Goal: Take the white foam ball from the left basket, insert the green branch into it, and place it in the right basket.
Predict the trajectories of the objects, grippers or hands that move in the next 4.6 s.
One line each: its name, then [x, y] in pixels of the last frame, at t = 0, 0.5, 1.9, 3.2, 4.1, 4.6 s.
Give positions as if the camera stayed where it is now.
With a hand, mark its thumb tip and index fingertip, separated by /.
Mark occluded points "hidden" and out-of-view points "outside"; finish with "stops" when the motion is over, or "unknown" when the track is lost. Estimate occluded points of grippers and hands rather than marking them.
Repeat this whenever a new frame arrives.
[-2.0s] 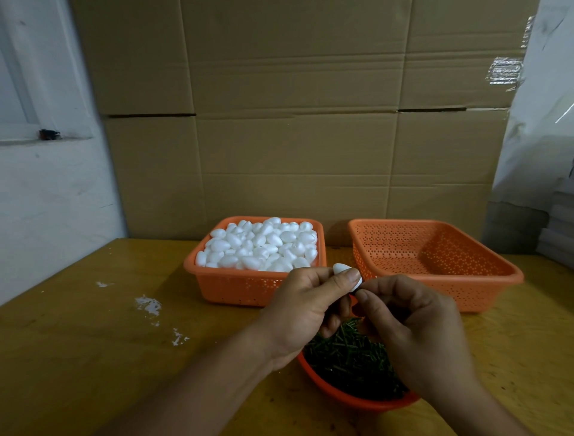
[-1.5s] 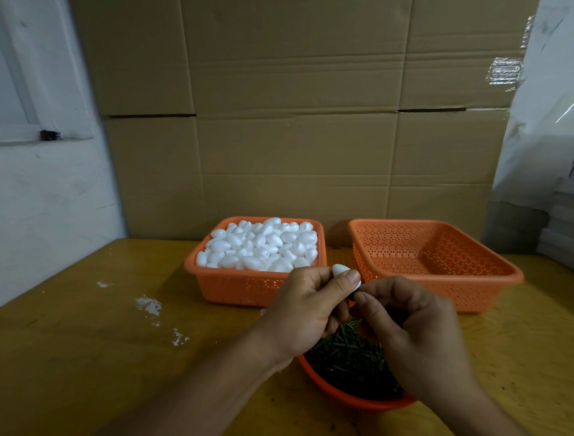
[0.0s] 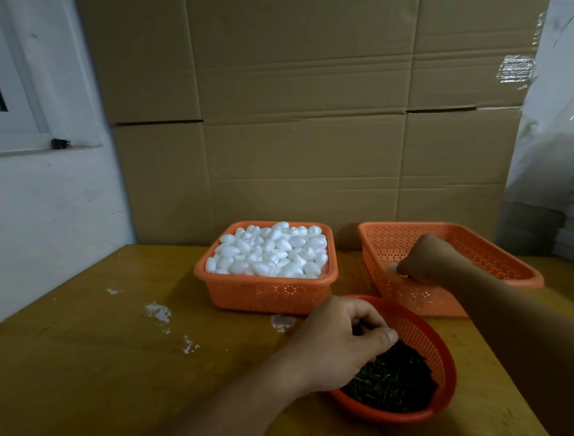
white foam ball: hidden hidden hidden hidden [333, 269] [353, 295]
left hand: [398, 329]/[389, 339] [396, 331]/[390, 341] [299, 258]/[302, 246] [306, 268]/[311, 253] [339, 266]/[347, 255] [359, 303]/[372, 282]
right hand: [392, 268]/[414, 269] [413, 263]/[413, 272] [366, 327]/[360, 317] [367, 327]/[361, 317] [357, 355]/[357, 345] [364, 372]/[363, 362]

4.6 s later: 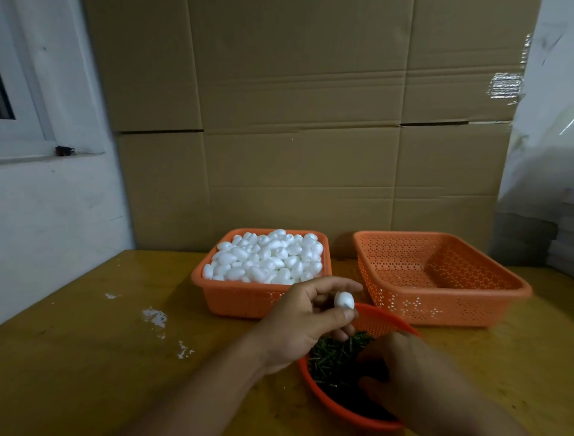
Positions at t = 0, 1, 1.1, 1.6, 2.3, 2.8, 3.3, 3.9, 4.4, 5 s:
white foam ball: [343, 302] [336, 302] [337, 309] [338, 303] [338, 305] [337, 304] [338, 304] [345, 300] [359, 283] [360, 278]
short green stem: hidden [358, 323] [361, 317] [352, 308] [350, 309] [350, 309] [349, 310] [355, 314] hidden hidden
left hand: [349, 310]/[361, 289] [344, 293]/[348, 302] [345, 293]/[343, 298] [339, 284]/[350, 303] [340, 285]/[351, 306] [341, 283]/[354, 305] [342, 284]/[356, 304] [359, 292]/[351, 299] [361, 288]/[368, 291] [365, 284]/[368, 292]
right hand: [353, 379]/[352, 368] [354, 341]/[345, 320] [356, 335]/[348, 314] [361, 318]/[347, 313] [359, 318]/[346, 311] [360, 318]/[347, 310] [358, 318]/[345, 308] [355, 316]/[355, 320] [364, 312]/[358, 313] [364, 310]/[352, 309]

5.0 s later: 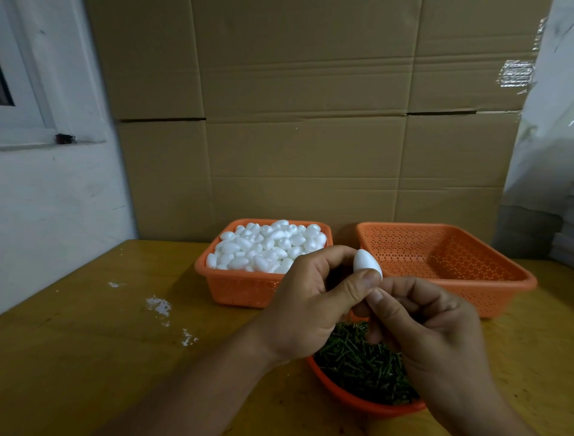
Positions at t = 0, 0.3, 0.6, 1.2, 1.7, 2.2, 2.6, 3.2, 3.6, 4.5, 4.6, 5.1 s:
white foam ball: [367, 266] [369, 262] [371, 256] [395, 244] [391, 272] hidden hidden hidden hidden hidden hidden hidden
short green stem: hidden hidden [374, 276] [404, 251] hidden hidden hidden hidden hidden hidden hidden hidden
white foam ball: hidden hidden hidden hidden hidden hidden hidden hidden hidden hidden [279, 244] [324, 269]
left hand: [372, 273]/[375, 280] [375, 270]/[379, 281] [386, 284]/[385, 271] [384, 325]/[353, 336] [392, 328]/[363, 335] [387, 325]/[375, 326] [349, 282]/[327, 302] [278, 243]/[279, 236] [276, 263]/[264, 245] [268, 255]/[273, 242] [278, 250]/[280, 238] [336, 272]/[330, 271]
right hand: [372, 298]/[359, 297] [377, 294]/[362, 302] [381, 285]/[364, 289] [401, 250]/[406, 261] [394, 269]/[410, 272] [410, 258]/[412, 270] [396, 267]/[390, 263] [363, 326]/[359, 314] [366, 325]/[360, 313] [365, 328]/[361, 310] [364, 328]/[360, 311] [365, 345]/[367, 345]

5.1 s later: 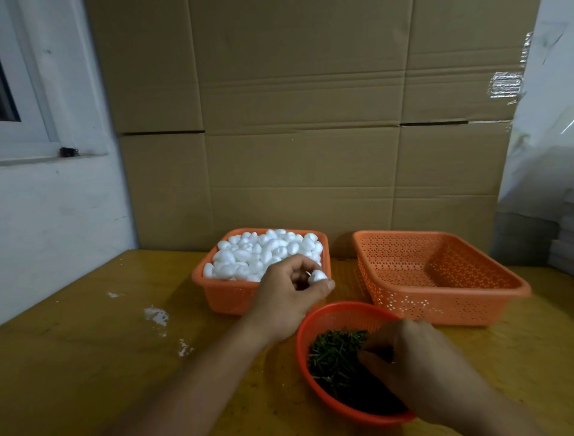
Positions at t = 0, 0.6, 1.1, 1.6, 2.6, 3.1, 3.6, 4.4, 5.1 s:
white foam ball: [317, 278] [339, 299] [343, 297] [331, 291] [334, 291] [341, 295] [347, 297] [358, 281] [358, 281]
left hand: [329, 282]/[323, 280] [350, 305]/[351, 279] [359, 311]/[363, 294] [332, 274]/[349, 291] [327, 271]/[343, 285] [342, 274]/[347, 294] [349, 277]/[352, 296] [366, 287]/[371, 297] [363, 284]/[368, 309]
right hand: [358, 354]/[360, 355] [352, 366]/[354, 359] [352, 360]/[355, 358] [358, 351]/[364, 347] [346, 330]/[337, 305] [348, 319]/[349, 318] [348, 318]/[353, 321] [364, 307]/[356, 304] [363, 308]/[357, 307]

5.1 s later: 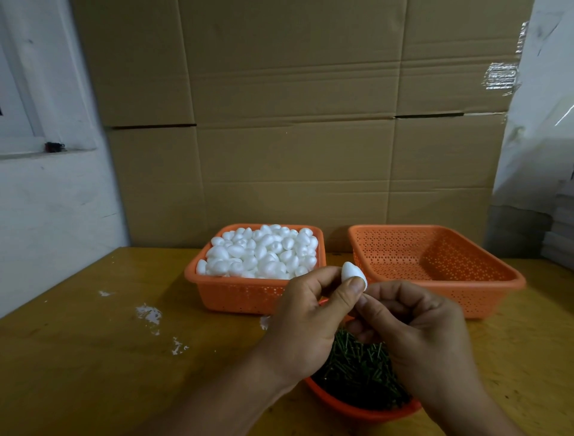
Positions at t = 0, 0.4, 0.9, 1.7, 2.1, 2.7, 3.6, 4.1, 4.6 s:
white foam ball: [353, 276] [369, 251] [382, 274] [387, 277] stops
white foam ball: hidden hidden hidden hidden hidden hidden [327, 273] [340, 282] [340, 282]
left hand: [359, 279]/[363, 305] [378, 302]/[365, 262] [380, 321]/[342, 353] [364, 313]/[346, 317] [270, 261]/[277, 253] [280, 272]/[272, 262] [332, 272]/[349, 257] [344, 295]/[352, 270] [348, 288]/[353, 277]
right hand: [359, 303]/[353, 302] [372, 266]/[374, 272] [382, 269]/[402, 273] [394, 254]/[391, 263] [368, 309]/[361, 310] [364, 316]/[360, 304] [344, 373]/[361, 358] [358, 366]/[354, 358] [367, 314]/[365, 301]

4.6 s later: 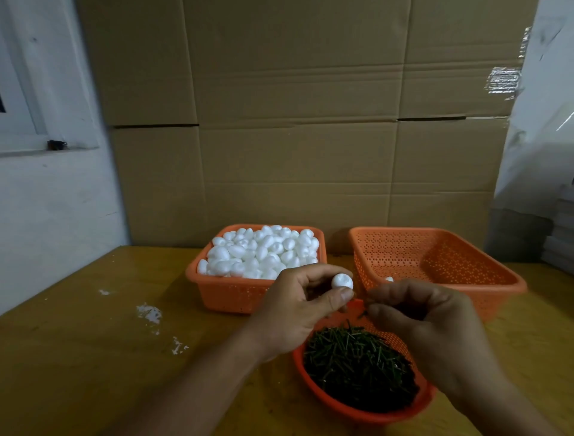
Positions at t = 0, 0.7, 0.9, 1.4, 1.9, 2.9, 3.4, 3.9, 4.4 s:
white foam ball: [342, 283] [346, 288] [348, 291] [346, 289] [356, 274] [358, 275] [374, 245] [391, 269] hidden
short green stem: [363, 314] [368, 289] [368, 290] [364, 294] hidden hidden [382, 259] hidden hidden
left hand: [349, 290]/[355, 278] [351, 295]/[360, 283] [353, 297]/[360, 285] [351, 293]/[360, 284] [359, 281]/[367, 275] [360, 282]/[372, 281] [359, 284]/[364, 279] [372, 321]/[334, 338] [379, 336]/[360, 341]
right hand: [368, 316]/[367, 303] [388, 292]/[387, 275] [383, 296]/[381, 278] [372, 303]/[372, 287] [367, 302]/[358, 297] [365, 301]/[360, 305] [384, 265]/[382, 270] [384, 268]/[415, 272] [400, 275]/[408, 280]

